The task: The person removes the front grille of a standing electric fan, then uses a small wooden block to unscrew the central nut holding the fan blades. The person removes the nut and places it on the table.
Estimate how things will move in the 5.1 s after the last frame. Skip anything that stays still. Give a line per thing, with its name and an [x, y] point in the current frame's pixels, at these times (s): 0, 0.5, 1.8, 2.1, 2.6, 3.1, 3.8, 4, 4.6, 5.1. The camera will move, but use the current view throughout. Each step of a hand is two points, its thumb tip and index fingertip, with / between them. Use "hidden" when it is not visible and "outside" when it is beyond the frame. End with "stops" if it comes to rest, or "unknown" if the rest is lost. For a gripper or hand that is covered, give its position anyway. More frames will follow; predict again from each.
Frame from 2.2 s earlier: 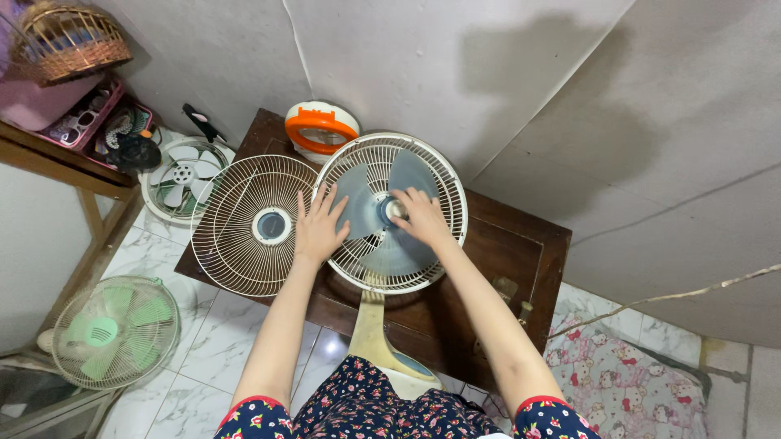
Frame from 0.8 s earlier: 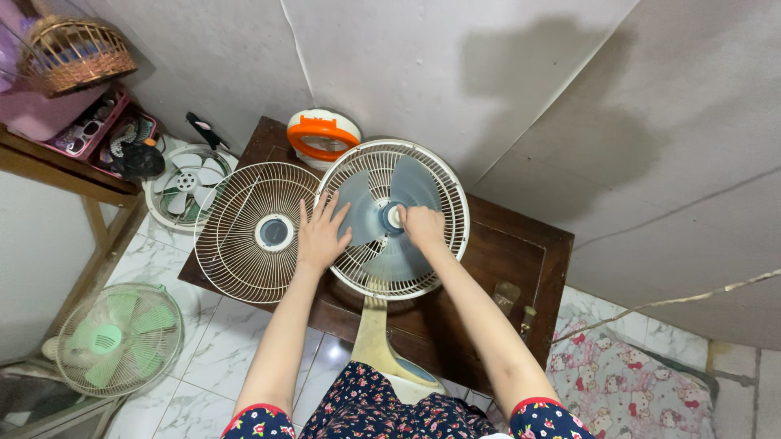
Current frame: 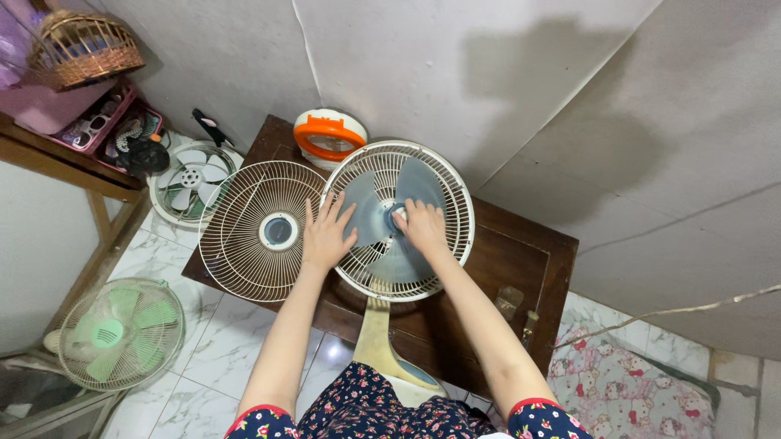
round white plastic fan nut: [400, 217] [402, 217] [403, 217] [403, 218] [401, 218] [402, 217] [402, 217] [404, 218] [403, 220] [429, 231]
left hand: [355, 229]/[353, 204] [355, 229]/[353, 204] [371, 244]/[377, 216] stops
right hand: [395, 215]/[409, 210] [400, 224]/[412, 205] [399, 226]/[410, 211] [404, 219]/[418, 221] [402, 235]/[394, 209] [394, 222]/[418, 228] [395, 226]/[412, 215] [395, 224]/[417, 225] [400, 231]/[401, 210] [426, 240]/[433, 222]

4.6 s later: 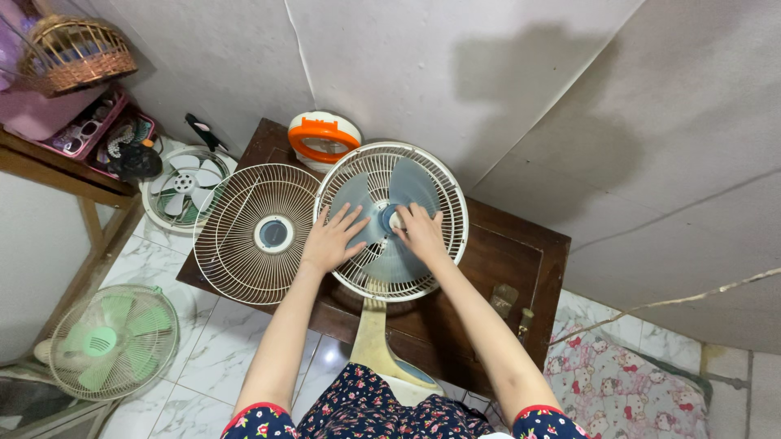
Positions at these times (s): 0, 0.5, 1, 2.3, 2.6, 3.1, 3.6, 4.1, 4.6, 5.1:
round white plastic fan nut: [398, 219] [424, 230] [441, 242] [478, 266] [501, 277] [518, 299] [503, 304] [496, 293] [489, 266] [428, 242]
small green-handled paintbrush: [524, 324] [524, 324] [524, 324] [524, 324] [524, 324] [524, 324] [521, 331] [516, 323] [507, 281] [471, 266]
left hand: [365, 245]/[368, 217] [368, 244]/[368, 214] [383, 246]/[386, 216] [472, 261]/[473, 257] [498, 271]/[500, 266] [516, 292]/[515, 290] [498, 299]/[497, 295] [490, 288]/[489, 284] [482, 263]/[483, 258] [420, 242]/[421, 236]
right hand: [395, 230]/[396, 210] [421, 239]/[428, 221] [437, 253]/[447, 229] [480, 280]/[490, 257] [505, 292]/[516, 274] [527, 328]/[536, 321] [521, 339]/[535, 330] [515, 337]/[531, 323] [510, 298]/[518, 286] [485, 286]/[475, 266]

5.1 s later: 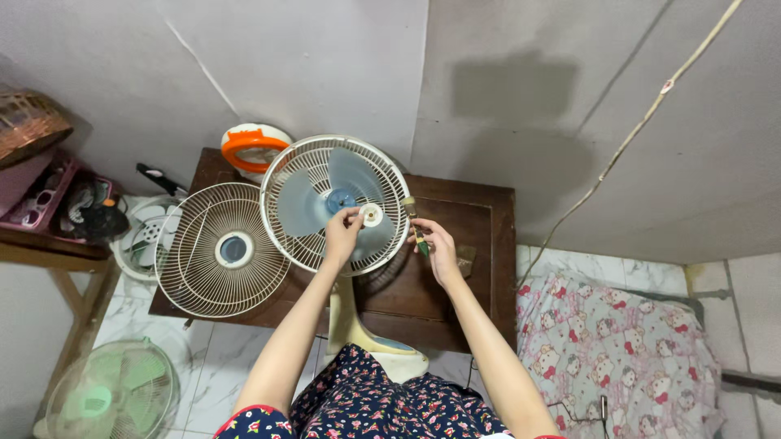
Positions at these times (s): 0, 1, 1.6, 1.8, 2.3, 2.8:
round white plastic fan nut: [370, 215] [327, 229] [333, 220] [331, 220] [334, 224] [338, 227]
small green-handled paintbrush: [416, 227] [368, 225] [363, 220] [365, 217] stops
left hand: [362, 216]/[362, 211] [319, 231]/[318, 226] [325, 221]/[325, 216] [323, 221]/[322, 216] [326, 222]/[325, 219] [330, 226]/[330, 220]
right hand: [426, 237]/[413, 222] [362, 230]/[358, 226] [353, 221]/[349, 219] [356, 216]/[352, 216] stops

